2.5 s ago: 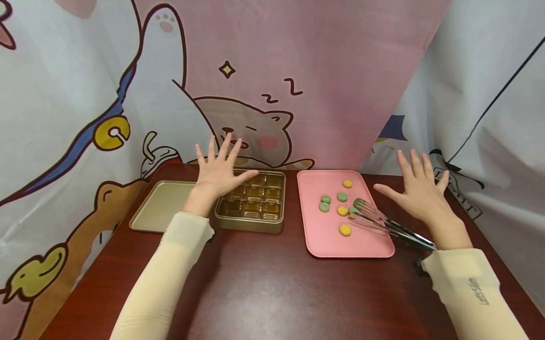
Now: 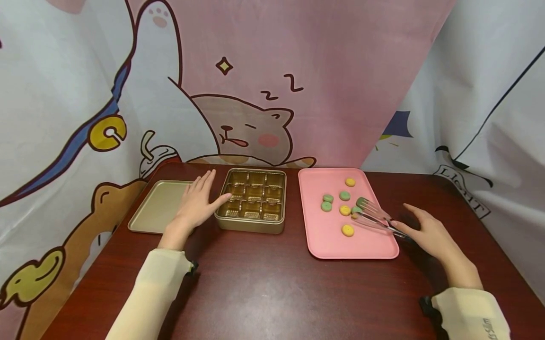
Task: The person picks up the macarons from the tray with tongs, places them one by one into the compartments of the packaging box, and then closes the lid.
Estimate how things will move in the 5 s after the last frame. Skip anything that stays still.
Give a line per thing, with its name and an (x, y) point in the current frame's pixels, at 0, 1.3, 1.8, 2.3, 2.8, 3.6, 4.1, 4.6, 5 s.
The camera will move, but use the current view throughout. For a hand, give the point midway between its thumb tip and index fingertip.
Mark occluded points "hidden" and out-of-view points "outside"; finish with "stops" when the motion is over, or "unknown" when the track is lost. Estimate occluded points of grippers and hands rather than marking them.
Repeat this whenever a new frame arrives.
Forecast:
right hand: (406, 212) (400, 226) (401, 227) (398, 226) (396, 225) (397, 225) (401, 225) stops

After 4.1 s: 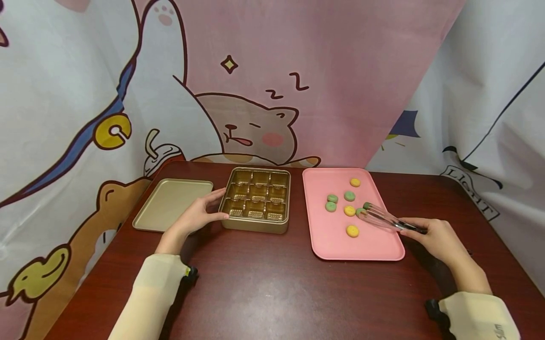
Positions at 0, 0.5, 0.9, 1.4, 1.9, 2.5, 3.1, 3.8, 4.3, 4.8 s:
metal tongs with black grips: (402, 225) (403, 224) (404, 223) (405, 224) (406, 224) (402, 218) (383, 210) (351, 206) (328, 207) (314, 210)
green macaron: (361, 212) (361, 212) (362, 210) (369, 208) (369, 207) hidden hidden hidden (295, 200) (278, 204)
right hand: (407, 226) (408, 226) (408, 225) (410, 226) (412, 225) (407, 219) (386, 210) (355, 206) (330, 207) (313, 211)

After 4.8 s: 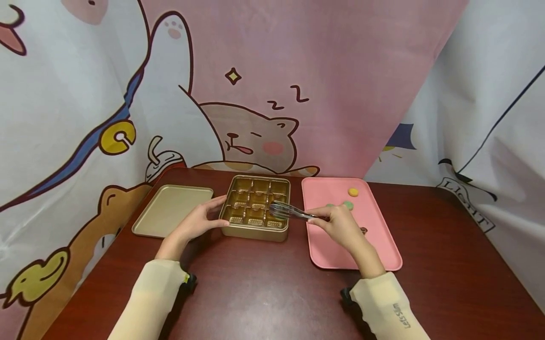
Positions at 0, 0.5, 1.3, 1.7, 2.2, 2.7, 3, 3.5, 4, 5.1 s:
metal tongs with black grips: (313, 217) (306, 219) (331, 215) (345, 219) (375, 231) (393, 245) (399, 250) (401, 259) (401, 259) (403, 253)
green macaron: (278, 211) (276, 224) stops
right hand: (312, 218) (309, 221) (339, 218) (357, 227) (388, 239) (405, 253) (416, 260) (421, 267) (420, 268) (422, 260)

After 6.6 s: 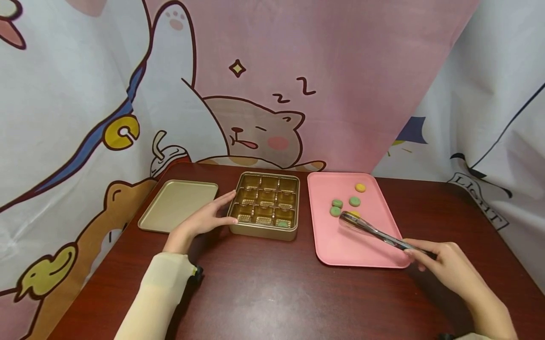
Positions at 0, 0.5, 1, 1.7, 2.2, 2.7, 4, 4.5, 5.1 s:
metal tongs with black grips: (393, 241) (383, 236) (371, 229) (349, 217) (339, 214) (328, 214) (324, 214) (345, 204) (374, 208)
yellow macaron: hidden hidden hidden (310, 200) (300, 196) (289, 195) hidden (286, 207) (286, 207)
right hand: (411, 248) (403, 241) (390, 237) (366, 226) (352, 221) (341, 218) (339, 220) (357, 216) (388, 219)

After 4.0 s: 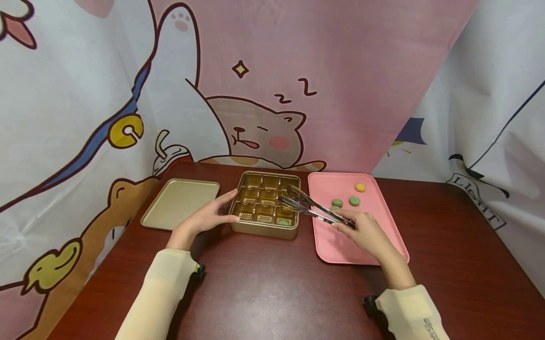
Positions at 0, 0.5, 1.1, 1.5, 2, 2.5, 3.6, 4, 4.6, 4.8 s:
metal tongs with black grips: (324, 212) (345, 202) (374, 207) (383, 212) (390, 217) (393, 223) (398, 238) (399, 239) stops
right hand: (339, 218) (357, 214) (387, 218) (398, 222) (407, 226) (411, 234) (413, 245) stops

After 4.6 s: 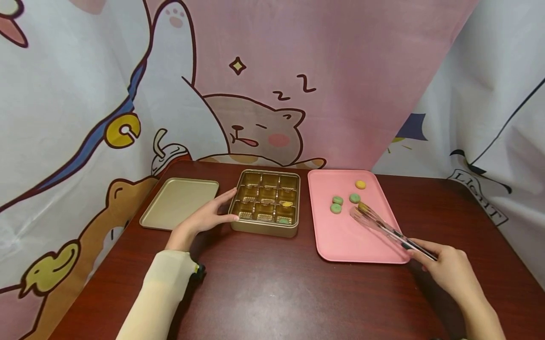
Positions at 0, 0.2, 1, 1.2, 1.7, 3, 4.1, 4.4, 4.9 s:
metal tongs with black grips: (402, 238) (403, 238) (404, 239) (403, 239) (400, 237) (374, 223) (337, 203) (333, 202) (331, 200)
yellow macaron: (362, 209) (363, 209) hidden hidden hidden hidden (302, 183) (298, 182) (288, 190)
right hand: (415, 246) (415, 246) (418, 247) (417, 246) (415, 245) (388, 230) (347, 208) (343, 205) (341, 204)

